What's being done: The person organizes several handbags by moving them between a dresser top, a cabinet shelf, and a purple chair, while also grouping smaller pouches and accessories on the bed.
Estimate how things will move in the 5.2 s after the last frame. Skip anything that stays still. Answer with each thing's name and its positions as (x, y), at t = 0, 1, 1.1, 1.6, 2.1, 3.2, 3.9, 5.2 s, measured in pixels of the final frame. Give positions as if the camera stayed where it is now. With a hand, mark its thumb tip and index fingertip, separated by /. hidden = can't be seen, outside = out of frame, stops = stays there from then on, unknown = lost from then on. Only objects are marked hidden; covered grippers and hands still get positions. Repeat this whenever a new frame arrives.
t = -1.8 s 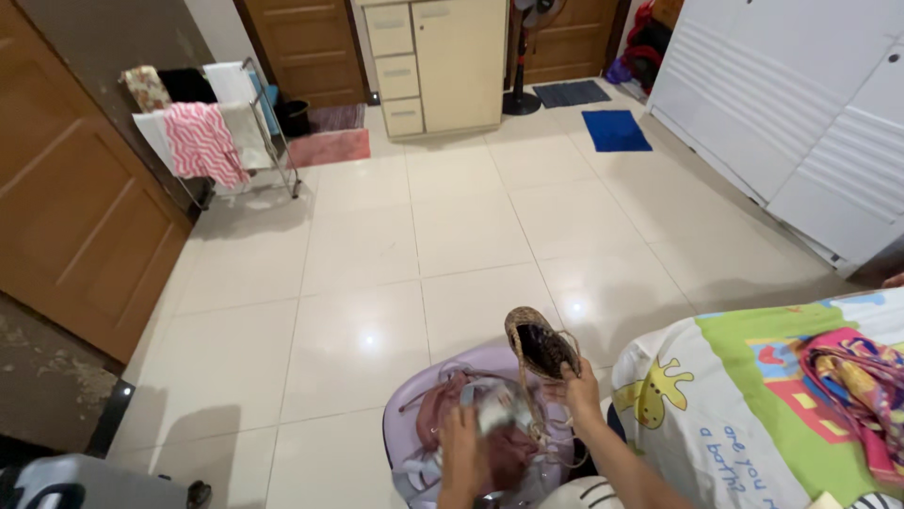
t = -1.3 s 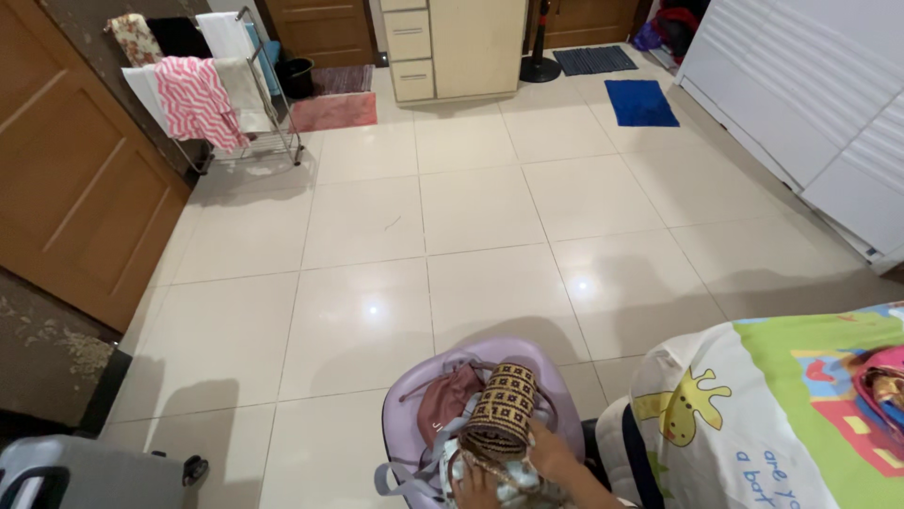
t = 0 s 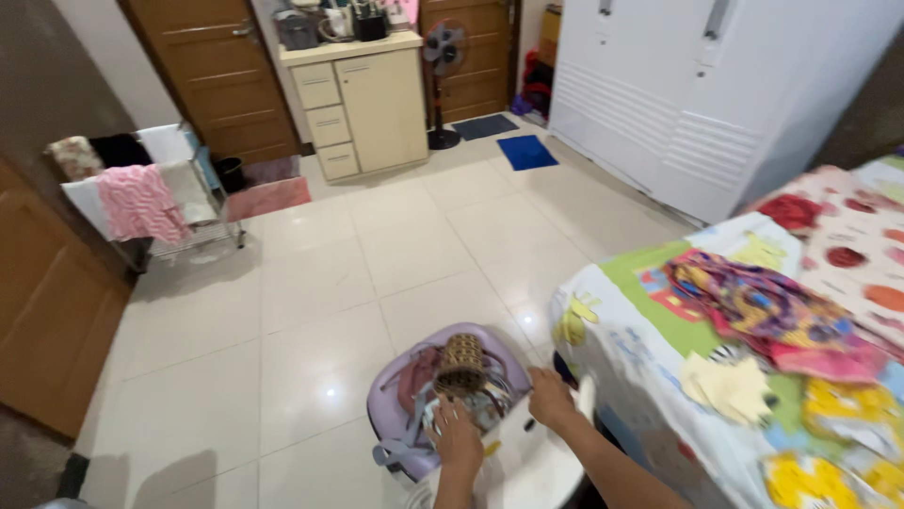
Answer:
left hand: (468, 430)/(454, 396) (627, 481)/(590, 432) (652, 497)/(614, 446) outside outside outside unknown
right hand: (534, 394)/(529, 367) (704, 497)/(697, 453) (729, 508)/(723, 465) outside outside outside unknown

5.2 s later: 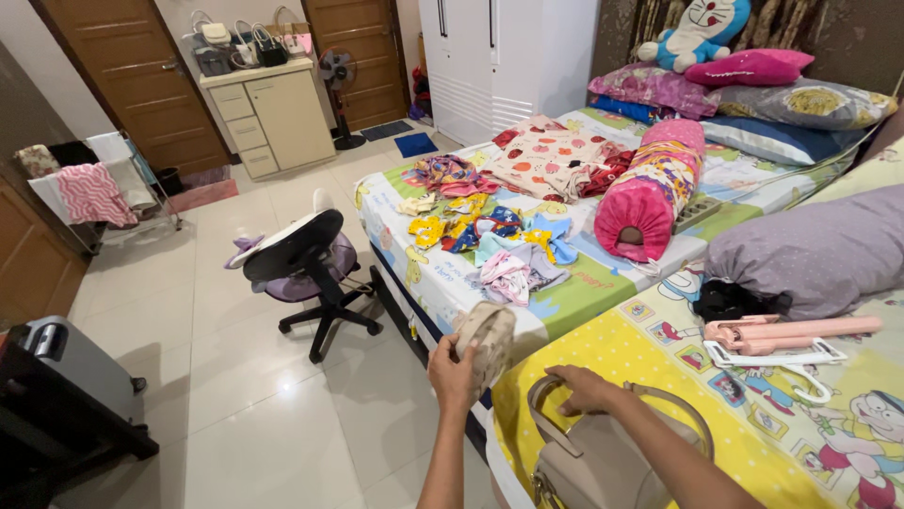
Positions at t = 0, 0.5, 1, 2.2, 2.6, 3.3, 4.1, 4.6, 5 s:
cream patterned pouch: (483, 344) (438, 347) (327, 314) (269, 281) (274, 246) (237, 210) (234, 211) (261, 230) (261, 232)
taupe leather handbag: (607, 460) (573, 423) (390, 337) (307, 268) (317, 225) (291, 198) (261, 161) (285, 168) (286, 166)
left hand: (473, 343)/(459, 340) (433, 350)/(422, 339) (327, 308)/(295, 275) (263, 267)/(215, 235) (265, 240)/(221, 215) (216, 210)/(202, 198) (219, 207)/(219, 212) (255, 230)/(250, 234) (266, 237)/(256, 238)
right hand: (562, 410)/(548, 370) (520, 339)/(516, 329) (414, 276)/(423, 218) (323, 230)/(325, 175) (329, 199)/(323, 152) (305, 167)/(292, 144) (270, 122)/(266, 112) (282, 156)/(283, 151) (288, 154)/(290, 149)

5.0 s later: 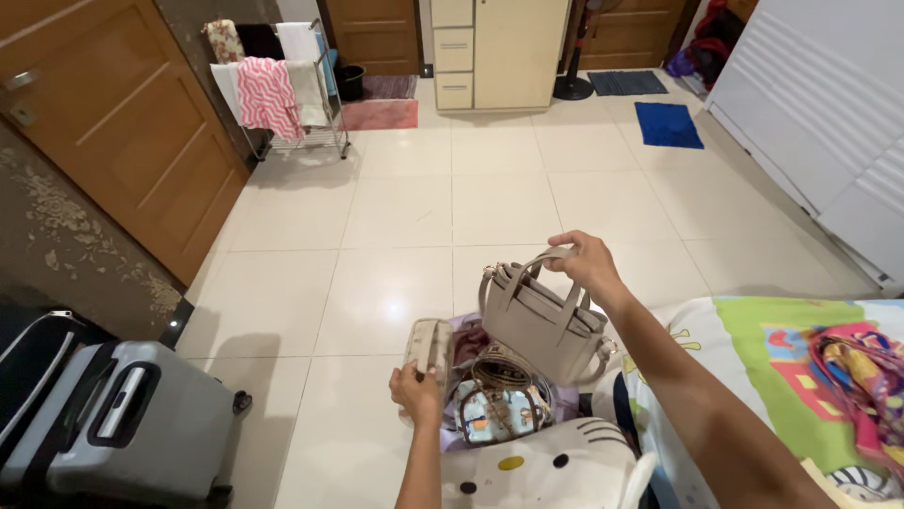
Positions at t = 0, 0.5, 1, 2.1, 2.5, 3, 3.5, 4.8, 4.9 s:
cream patterned pouch: (428, 361) (453, 367) (424, 408) (445, 328) (484, 364) (499, 379) (499, 382) (507, 432) (504, 435)
taupe leather handbag: (544, 325) (553, 301) (500, 345) (490, 350) (477, 349) stops
left hand: (433, 372)/(416, 362) (467, 391)/(460, 373) (471, 431)/(466, 416) (441, 366)/(450, 336) (492, 411)/(514, 392) (515, 425)/(525, 401) (473, 397)/(448, 387) (484, 431)/(454, 424) (485, 434)/(454, 426)
right hand: (546, 266)/(551, 245) (551, 255)/(558, 237) (503, 424)/(489, 419) (522, 405)/(502, 389) (554, 347)/(549, 357) (530, 379)/(546, 367) (531, 384)/(549, 350) (531, 387)/(540, 382) (524, 388)/(534, 385)

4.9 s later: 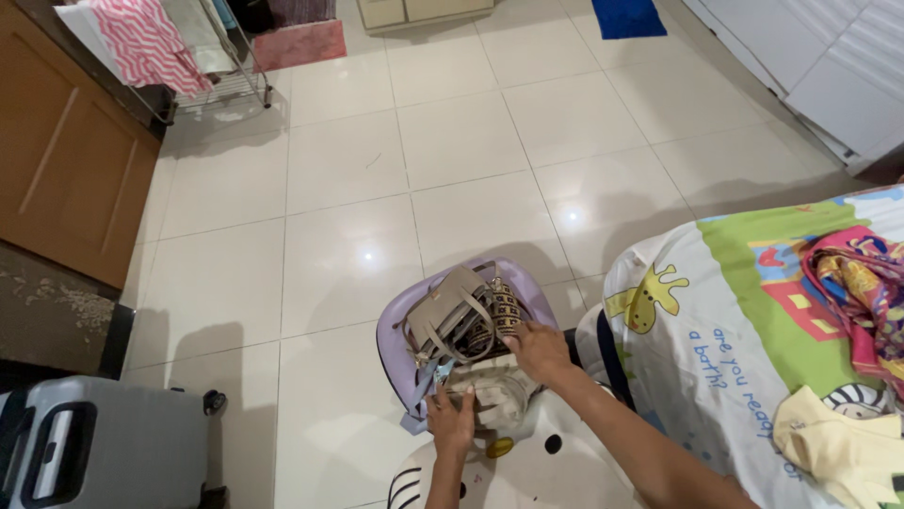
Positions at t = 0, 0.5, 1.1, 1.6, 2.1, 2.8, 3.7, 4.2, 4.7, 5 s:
purple Hello Kitty office chair: (487, 410) (487, 410) (487, 410) (492, 441) (486, 439) (478, 371) (458, 288) (438, 257) (429, 227) (427, 202)
cream patterned pouch: (492, 392) (486, 395) (480, 409) stops
left hand: (471, 391)/(437, 385) (464, 380)/(429, 375) (485, 401)/(447, 378) (531, 495)/(485, 451) outside/(476, 467) (506, 406)/(463, 370) (490, 295)/(447, 264) (459, 254)/(422, 222) (438, 219)/(408, 188) (436, 190)/(406, 161)
right hand: (507, 340)/(517, 333) (494, 339)/(493, 319) (495, 381)/(492, 338) (535, 482)/(539, 428) (522, 489)/(529, 434) (505, 390)/(515, 343) (480, 277)/(490, 239) (452, 241)/(468, 210) (435, 209)/(454, 184) (434, 180)/(451, 159)

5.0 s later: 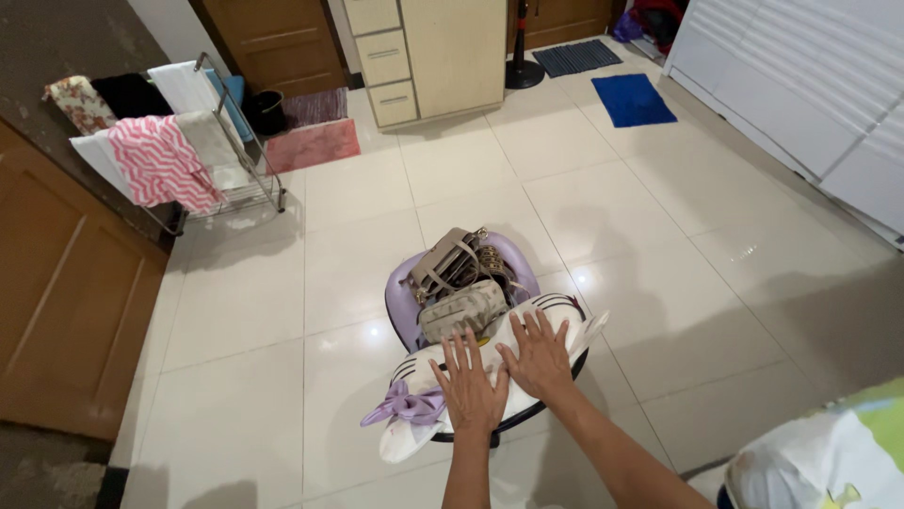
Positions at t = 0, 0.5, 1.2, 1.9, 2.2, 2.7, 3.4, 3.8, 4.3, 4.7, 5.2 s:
purple Hello Kitty office chair: (477, 348) (472, 275) (457, 228) (463, 188) (468, 166) (479, 140) (479, 104) (485, 87) (497, 71) (500, 66) (499, 83)
cream patterned pouch: (463, 311) (463, 311) (463, 311) (463, 311) (463, 311) (463, 311) (463, 311) (463, 311) (463, 311) (463, 311) (492, 100)
left hand: (506, 365)/(466, 329) (484, 290)/(451, 265) (474, 237)/(445, 218) (481, 195)/(456, 184) (485, 173)/(460, 163) (493, 144)/(469, 135) (496, 109)/(476, 106) (499, 91)/(480, 88) (509, 77)/(489, 74) (512, 70)/(493, 67) (489, 93)/(469, 100)
right hand: (500, 347)/(515, 314) (484, 279)/(497, 256) (472, 230)/(485, 210) (482, 190)/(491, 170) (486, 167)/(492, 151) (494, 139)/(498, 124) (499, 101)/(501, 87) (503, 86)/(504, 72) (512, 71)/(512, 59) (514, 67)/(514, 53) (503, 72)/(511, 59)

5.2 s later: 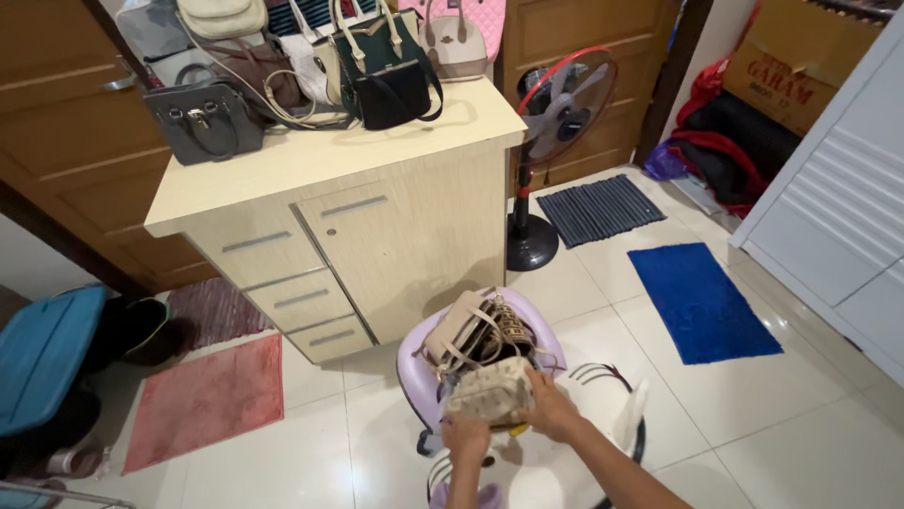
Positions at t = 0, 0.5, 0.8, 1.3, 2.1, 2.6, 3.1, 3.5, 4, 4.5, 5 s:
cream patterned pouch: (490, 393) (492, 404) (494, 405) (479, 377) (330, 390) (258, 403) (396, 424) stops
left hand: (487, 416)/(446, 411) (450, 403)/(443, 409) (453, 403)/(453, 401) (416, 391)/(416, 383) (274, 430)/(287, 412) (157, 454)/(171, 421) (137, 442)/(135, 422) (208, 413)/(202, 404) (285, 393)/(280, 394) (345, 419)/(339, 417) (370, 432)/(368, 430)
right hand: (517, 416)/(530, 366) (504, 423)/(512, 372) (507, 407)/(512, 392) (524, 354)/(520, 357) (378, 396)/(383, 361) (303, 372)/(302, 343) (309, 368)/(302, 360) (322, 359)/(321, 352) (357, 361)/(359, 357) (387, 414)/(390, 407) (394, 442)/(398, 430)

